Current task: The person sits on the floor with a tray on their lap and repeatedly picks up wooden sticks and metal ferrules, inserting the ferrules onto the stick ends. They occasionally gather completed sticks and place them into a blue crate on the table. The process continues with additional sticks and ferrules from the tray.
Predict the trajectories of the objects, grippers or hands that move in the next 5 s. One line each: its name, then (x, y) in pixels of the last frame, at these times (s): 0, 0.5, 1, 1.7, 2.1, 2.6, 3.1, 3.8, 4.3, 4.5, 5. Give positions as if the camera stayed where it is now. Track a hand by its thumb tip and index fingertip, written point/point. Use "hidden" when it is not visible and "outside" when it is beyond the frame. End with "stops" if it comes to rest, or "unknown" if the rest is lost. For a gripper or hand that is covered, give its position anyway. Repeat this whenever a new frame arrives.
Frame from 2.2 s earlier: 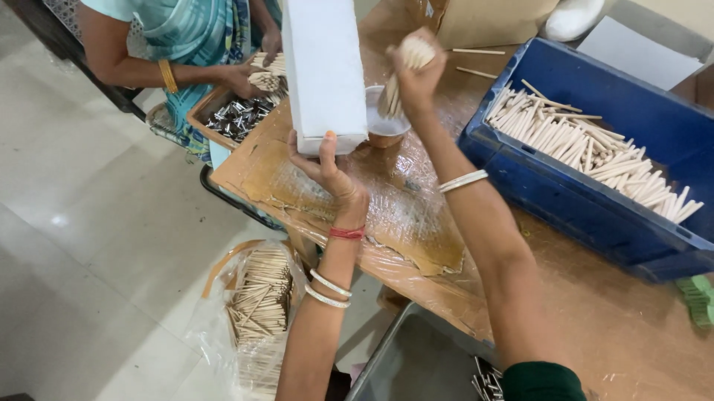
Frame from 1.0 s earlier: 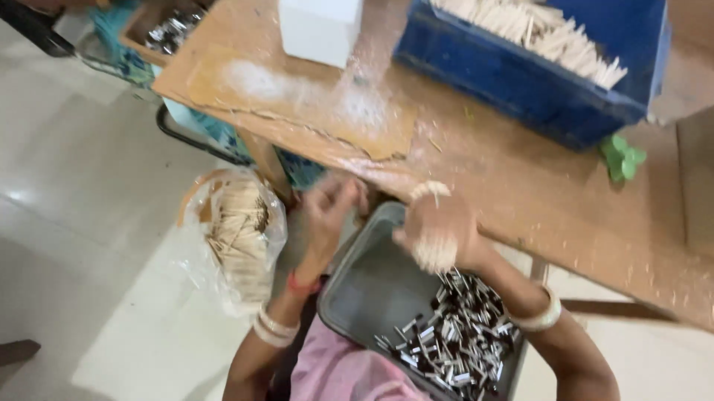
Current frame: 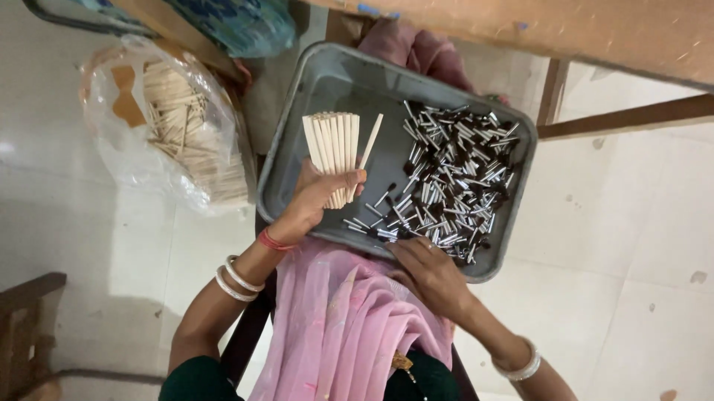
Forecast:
bundle of wooden sticks: (334, 158) (322, 169) (339, 184) (345, 185) (353, 191) (360, 194) (339, 180) (351, 175) (351, 188) stops
wooden stick: (368, 150) (359, 156) (376, 175) (382, 175) (389, 188) (394, 194) (362, 173) (295, 134) stops
metal ferrule with bristles: hidden hidden hidden hidden (455, 131) (450, 138) (388, 150) (305, 73) stops
metal ferrule with bristles: hidden hidden hidden hidden hidden hidden hidden (389, 98) (381, 99) (379, 105) (371, 108)
left hand: (360, 173)/(358, 164) (348, 182)/(348, 180) (361, 199)/(360, 191) (365, 202)/(362, 197) (372, 213)/(371, 204) (372, 220)/(376, 210) (339, 196)/(338, 173) (362, 197)/(360, 185) (367, 211)/(364, 203) (363, 214)/(365, 205) (362, 217)/(366, 202)
right hand: (389, 276)/(388, 244) (354, 245)/(347, 234) (464, 191)/(467, 184) (442, 172)/(434, 161) (448, 168)/(444, 162) (441, 171)/(441, 167) (396, 177)/(397, 158) (428, 151)/(431, 132) (420, 155)/(430, 131) (419, 159)/(430, 132) (423, 163)/(435, 132)

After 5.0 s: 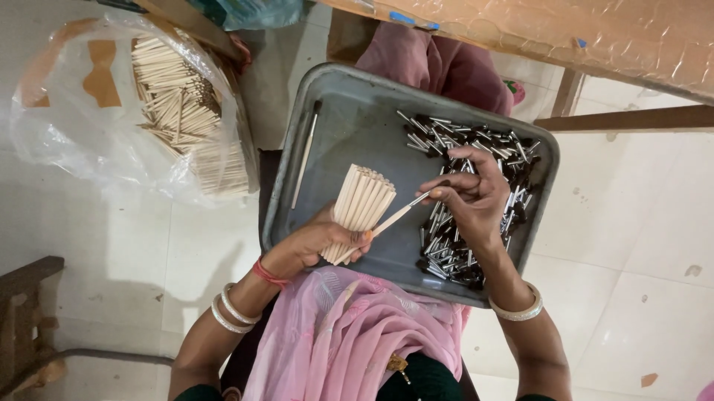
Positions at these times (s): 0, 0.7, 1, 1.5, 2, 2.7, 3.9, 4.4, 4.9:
bundle of wooden sticks: (359, 209) (377, 205) (363, 201) (345, 191) (352, 199) (365, 211) (345, 193) (362, 205) (366, 209)
wooden stick: (383, 227) (354, 193) (344, 181) (324, 157) (324, 157) (324, 157) hidden hidden hidden
metal ferrule with bristles: (428, 193) (432, 179) (423, 168) (362, 107) (362, 107) (362, 107) hidden hidden hidden
wooden stick: hidden hidden hidden (363, 206) (375, 220) (389, 236) (313, 153) stops
metal ferrule with bristles: hidden hidden hidden hidden hidden (454, 199) (337, 101) stops
wooden stick: hidden hidden hidden hidden hidden hidden (371, 210) (393, 223) (396, 227)
metal ferrule with bristles: hidden hidden hidden hidden hidden hidden hidden (461, 174) (448, 195)
left hand: (371, 238)/(374, 220) (363, 224)/(363, 202) (346, 216)/(347, 186) (364, 216)/(359, 204) (375, 224)/(372, 209) (383, 241)/(384, 228) (369, 218)/(363, 208) (385, 231)/(383, 224) (388, 239)/(386, 229)
right hand: (437, 184)/(452, 152) (421, 180)/(436, 165) (413, 173)/(424, 144) (405, 143)/(405, 120) (455, 222)/(444, 210) (456, 189)/(451, 184) (454, 144)/(453, 142) (465, 173)/(463, 165) (454, 192)/(453, 189)

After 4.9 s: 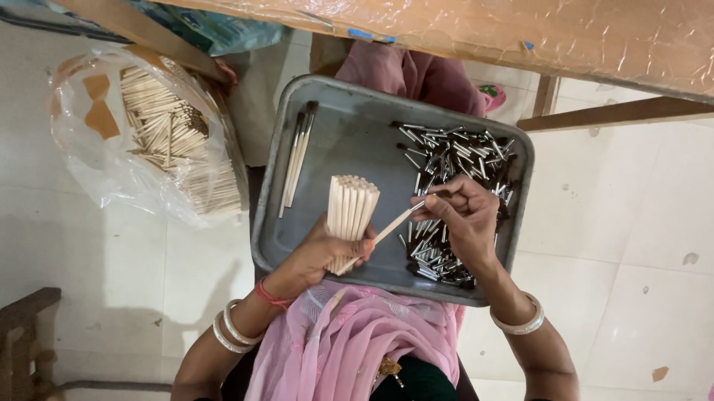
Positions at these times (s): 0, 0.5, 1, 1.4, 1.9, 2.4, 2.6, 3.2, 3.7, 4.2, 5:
bundle of wooden sticks: (349, 219) (359, 215) (323, 195) (355, 216) (366, 220) (364, 224) (363, 225) (330, 201) (351, 206) (364, 208) (363, 215)
wooden stick: (380, 235) (389, 225) (308, 161) (308, 161) (308, 161) (308, 161) (308, 161) (308, 161) hidden hidden hidden
metal ferrule with bristles: (427, 200) (427, 205) (346, 122) (346, 122) (346, 122) (346, 122) (346, 122) (346, 122) hidden hidden hidden
wooden stick: hidden hidden hidden hidden hidden (383, 241) (379, 246) (303, 162) (303, 162) (303, 162) hidden
metal ferrule with bristles: hidden hidden hidden hidden (441, 203) (436, 211) (431, 221) (335, 134) (335, 134) (335, 134) hidden
wooden stick: hidden hidden hidden hidden hidden hidden hidden hidden hidden (385, 222) (339, 196)
metal ferrule with bristles: hidden hidden hidden hidden hidden hidden hidden hidden hidden (422, 191) (407, 197)
left hand: (372, 248)/(371, 238) (375, 245)/(371, 233) (340, 214)/(336, 195) (367, 237)/(371, 224) (377, 252)/(373, 244) (378, 249)/(379, 239) (375, 252)/(378, 240) (322, 220)/(324, 194) (364, 241)/(355, 227) (379, 242)/(371, 233) (355, 231)/(354, 210)
right hand: (434, 197)/(434, 194) (427, 203)/(426, 201) (433, 198)/(418, 188) (440, 213)/(424, 202) (439, 205)/(436, 197) (434, 205)/(426, 199) (428, 214)/(422, 208) (433, 152)/(427, 134) (441, 159)/(443, 149) (429, 187)/(432, 181) (411, 196)/(413, 196)

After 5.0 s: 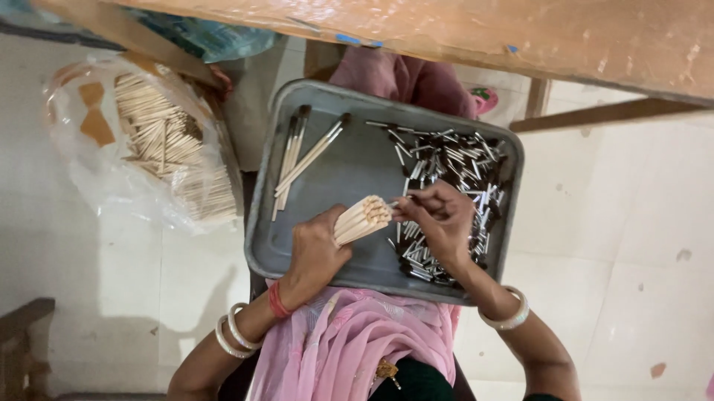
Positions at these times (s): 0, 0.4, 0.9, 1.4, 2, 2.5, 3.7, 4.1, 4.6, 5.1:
bundle of wooden sticks: (361, 219) (324, 204) (353, 223) (362, 231) (369, 234) (368, 223) (334, 214) (331, 212) (341, 223) (350, 226)
wooden stick: (337, 202) (312, 188) (312, 188) (312, 188) hidden hidden hidden hidden hidden hidden
metal ferrule with bristles: (402, 202) (359, 149) (359, 149) (359, 149) hidden hidden hidden hidden hidden hidden
wooden stick: hidden hidden hidden (389, 243) (393, 253) (392, 230) (306, 184) hidden hidden hidden
metal ferrule with bristles: hidden hidden hidden (439, 206) (438, 222) (421, 217) (345, 140) hidden hidden hidden
wooden stick: hidden hidden hidden hidden hidden hidden (354, 231) (356, 229) (367, 252) (374, 256)
left hand: (354, 236)/(353, 215) (347, 226)/(351, 211) (368, 248)/(366, 243) (382, 252)/(381, 247) (380, 266)/(385, 249) (379, 251)/(380, 237) (357, 229)/(355, 227) (353, 223)/(350, 222) (358, 242)/(361, 241) (364, 247)/(365, 249)
right hand: (409, 200)/(411, 200) (414, 192)/(418, 166) (442, 215)/(428, 206) (447, 198)/(447, 194) (444, 216)/(446, 213) (428, 213)/(430, 213) (418, 214)/(416, 209) (412, 229)/(400, 223) (424, 207)/(422, 200) (420, 209)/(417, 206)

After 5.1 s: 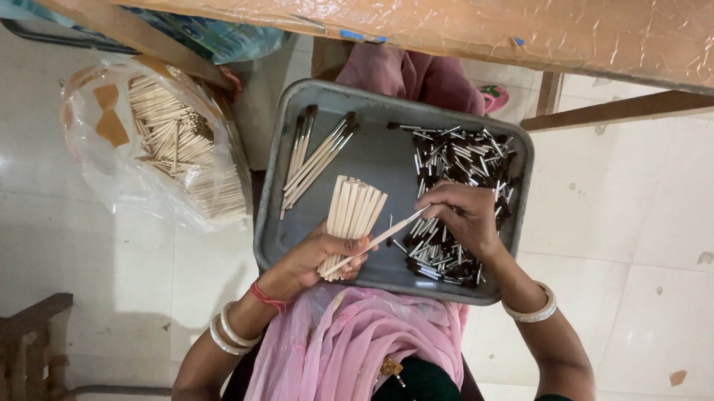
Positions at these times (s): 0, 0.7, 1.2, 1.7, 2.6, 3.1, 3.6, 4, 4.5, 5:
bundle of wooden sticks: (353, 221) (325, 208) (351, 214) (351, 219) (332, 201) (356, 218) (350, 219) (363, 225) (312, 191) (342, 211)
wooden stick: (371, 243) (333, 170) (333, 170) (333, 170) (333, 170) (333, 170) (333, 170) (333, 170) hidden hidden
metal ferrule with bristles: (422, 212) (346, 142) (346, 142) (346, 142) (346, 142) (346, 142) (346, 142) (346, 142) hidden hidden
wooden stick: hidden hidden hidden (373, 233) (349, 173) (349, 173) hidden hidden hidden hidden
metal ferrule with bristles: hidden hidden (415, 195) (410, 199) (351, 148) (351, 148) hidden hidden hidden hidden
wooden stick: hidden hidden hidden hidden hidden hidden (377, 233) (387, 215) hidden hidden
metal ferrule with bristles: hidden hidden hidden hidden hidden (423, 160) (419, 204) (404, 210) hidden hidden
wooden stick: hidden hidden hidden hidden hidden hidden hidden hidden (338, 184) (370, 229)
left hand: (366, 242)/(368, 243) (347, 220)/(348, 207) (369, 237)/(365, 235) (373, 242)/(371, 237) (342, 218)/(342, 198) (369, 244)/(365, 241) (369, 239)/(368, 234) (358, 244)/(359, 233) (321, 204)/(315, 186) (365, 230)/(363, 226)
right hand: (423, 203)/(420, 200) (410, 234)/(395, 221) (419, 195)/(417, 187) (419, 192)/(420, 186) (414, 146)/(412, 131) (425, 162)/(422, 152) (427, 201)/(418, 192) (412, 208)/(402, 201) (406, 140)/(406, 134) (432, 174)/(423, 170)

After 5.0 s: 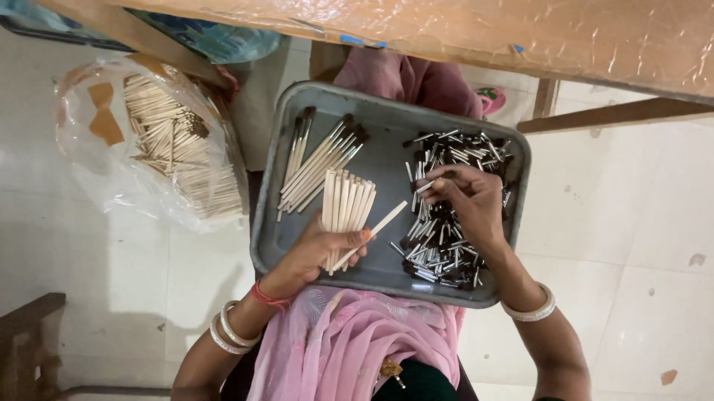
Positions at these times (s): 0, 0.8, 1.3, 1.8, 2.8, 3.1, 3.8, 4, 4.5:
bundle of wooden sticks: (346, 214) (373, 225) (340, 198) (381, 222) (384, 228) (378, 215) (375, 226) (375, 223) (378, 238)
wooden stick: (373, 232) (385, 209) (364, 195) (342, 182) (342, 182) hidden hidden hidden hidden
metal ferrule with bristles: (431, 184) (410, 198) (383, 145) (383, 145) (383, 145) hidden hidden hidden hidden
wooden stick: hidden hidden hidden hidden (417, 245) (416, 196) (383, 188) stops
metal ferrule with bristles: hidden hidden hidden (443, 231) (448, 223) (384, 147) stops
left hand: (368, 233)/(366, 229) (353, 241)/(362, 224) (362, 208)/(364, 195) (393, 249)/(388, 244) (395, 259)/(397, 250) (361, 235)/(371, 209) (379, 250)/(384, 245) (381, 249)/(374, 240) (394, 261)/(396, 254)
right hand: (436, 179)/(426, 175) (411, 197)/(408, 188) (432, 260)/(437, 251) (447, 232)/(445, 222) (448, 217)/(442, 215) (459, 207)/(457, 190) (470, 227)/(471, 220) (469, 231)/(466, 223) (461, 224)/(455, 219)

